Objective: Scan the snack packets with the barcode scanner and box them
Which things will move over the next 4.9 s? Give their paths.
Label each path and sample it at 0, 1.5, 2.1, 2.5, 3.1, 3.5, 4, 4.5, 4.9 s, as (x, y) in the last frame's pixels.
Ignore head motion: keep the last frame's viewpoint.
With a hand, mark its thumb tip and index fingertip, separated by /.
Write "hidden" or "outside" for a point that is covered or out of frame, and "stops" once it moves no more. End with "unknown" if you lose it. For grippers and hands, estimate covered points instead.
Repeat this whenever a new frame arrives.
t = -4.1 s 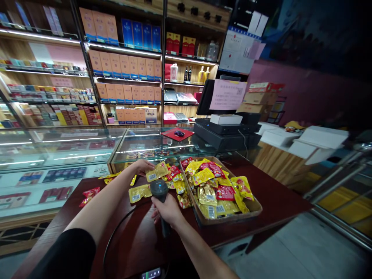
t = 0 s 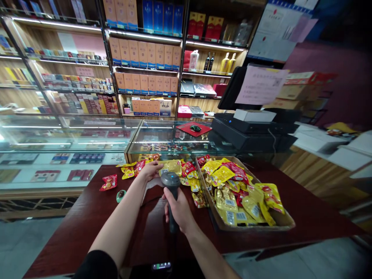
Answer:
barcode scanner: (171, 195) (182, 183) (236, 169) (283, 185) (198, 180) (187, 192) (190, 188) (186, 189) (183, 191)
gold snack packet: (171, 167) (166, 170) (215, 164) (254, 178) hidden hidden hidden hidden hidden
gold snack packet: (179, 180) (179, 180) (179, 180) (180, 180) (182, 180) (177, 181) (172, 182) (169, 183) (166, 171)
left hand: (166, 165)/(159, 165) (163, 168)/(159, 167) (209, 159)/(205, 157) (241, 165)/(235, 162) (178, 177)/(180, 173) (177, 184)/(181, 179) (168, 177)/(168, 180) (165, 178)/(165, 178) (162, 168)/(159, 167)
right hand: (166, 188)/(166, 192) (176, 179)/(178, 177) (237, 163)/(236, 164) (278, 175)/(279, 179) (194, 174)/(193, 172) (182, 186)/(182, 184) (187, 181)/(187, 181) (183, 183)/(183, 182) (176, 186)/(177, 185)

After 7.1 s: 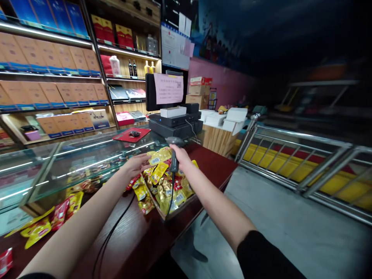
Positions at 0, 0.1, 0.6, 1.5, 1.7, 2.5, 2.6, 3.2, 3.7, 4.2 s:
barcode scanner: (174, 152) (182, 150) (162, 156) (106, 208) (115, 203) (127, 204) (126, 204) (124, 197) (119, 203) (121, 198)
gold snack packet: (159, 157) (167, 154) hidden hidden hidden hidden hidden hidden hidden hidden
yellow snack packet: (74, 205) (74, 205) (75, 204) (75, 202) (96, 207) (114, 204) (114, 205) (104, 210) (99, 208) (107, 194)
red snack packet: (60, 215) (60, 215) (60, 215) (60, 209) (84, 212) (71, 244) stops
yellow snack packet: hidden hidden hidden (41, 220) (68, 214) (77, 223) stops
yellow snack packet: (37, 231) (37, 231) (37, 231) (28, 238) (57, 232) (64, 243) stops
red snack packet: hidden hidden hidden hidden (77, 201) (94, 199) stops
left hand: (151, 157)/(151, 154) (160, 154)/(159, 152) (130, 166)/(129, 163) (79, 209)/(60, 203) (97, 212)/(85, 205) (117, 219)/(115, 205) (112, 217)/(114, 204) (95, 210)/(99, 207) (98, 203)/(103, 195) (103, 197)/(102, 195)
right hand: (169, 145)/(169, 149) (177, 144)/(177, 147) (157, 148)/(157, 151) (101, 199)/(97, 206) (109, 196)/(107, 202) (120, 198)/(120, 198) (119, 197)/(118, 200) (110, 198)/(117, 195) (105, 206)/(113, 201) (109, 197)/(115, 194)

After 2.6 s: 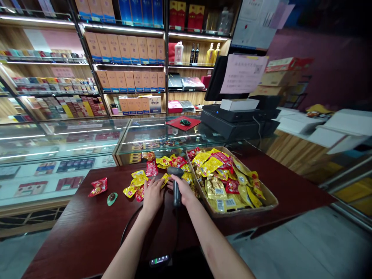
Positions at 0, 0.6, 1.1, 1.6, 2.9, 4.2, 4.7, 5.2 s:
barcode scanner: (176, 183) (176, 177) (173, 180) (174, 177) (165, 204) (248, 157) (197, 166) (160, 186)
yellow snack packet: (165, 179) (158, 180) (156, 178) (162, 169) (159, 172) (227, 158) hidden hidden
red snack packet: (140, 194) (140, 194) (140, 194) (140, 194) (140, 194) (140, 194) (140, 194) (147, 187)
left hand: (164, 189)/(166, 179) (156, 177)/(156, 176) (159, 173)/(161, 168) (162, 169)/(160, 168) (161, 172)/(158, 172) (216, 150)/(215, 150) (167, 158)/(167, 155) (148, 194)/(148, 182)
right hand: (172, 175)/(170, 177) (167, 173)/(171, 172) (163, 178)/(167, 176) (165, 171)/(170, 171) (157, 198)/(160, 200) (245, 146)/(245, 150) (192, 153)/(191, 156) (155, 177)/(156, 181)

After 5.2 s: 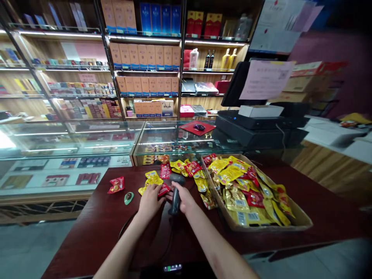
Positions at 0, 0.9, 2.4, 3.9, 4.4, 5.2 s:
barcode scanner: (176, 191) (189, 192) (182, 206) (201, 179) (275, 168) (204, 178)
red snack packet: (164, 190) (174, 188) (171, 173) (181, 173) (245, 163) (241, 170)
left hand: (163, 197)/(163, 186) (171, 180)/(171, 180) (175, 176)/(171, 175) (183, 173)/(180, 172) (243, 160)/(241, 161) (165, 173)/(164, 170)
right hand: (171, 181)/(172, 184) (180, 188)/(183, 186) (173, 197)/(176, 201) (194, 171)/(194, 171) (267, 155)/(266, 159) (199, 169)/(195, 169)

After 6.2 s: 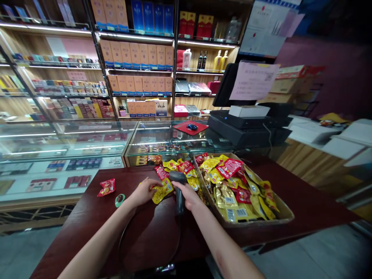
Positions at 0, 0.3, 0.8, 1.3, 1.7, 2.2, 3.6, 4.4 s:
barcode scanner: (178, 190) (175, 191) (176, 191) (171, 204) (169, 210) (169, 209) (178, 189) (262, 166)
yellow snack packet: (164, 188) (163, 194) (164, 186) (162, 172) (164, 175) (165, 175) (165, 180) (237, 157)
yellow snack packet: (158, 197) (149, 194) (149, 194) (149, 194) (149, 194) (149, 194) (149, 194) hidden
left hand: (154, 191)/(163, 187) (160, 184)/(163, 179) (164, 182)/(164, 182) (163, 176)/(160, 174) (166, 178)/(162, 176) (166, 178)/(163, 176) (166, 178)/(163, 176) (236, 156)/(230, 155)
right hand: (172, 182)/(173, 183) (169, 186)/(167, 184) (170, 185)/(170, 183) (162, 196)/(165, 196) (161, 202)/(164, 204) (162, 202)/(165, 203) (172, 184)/(173, 183) (258, 153)/(257, 155)

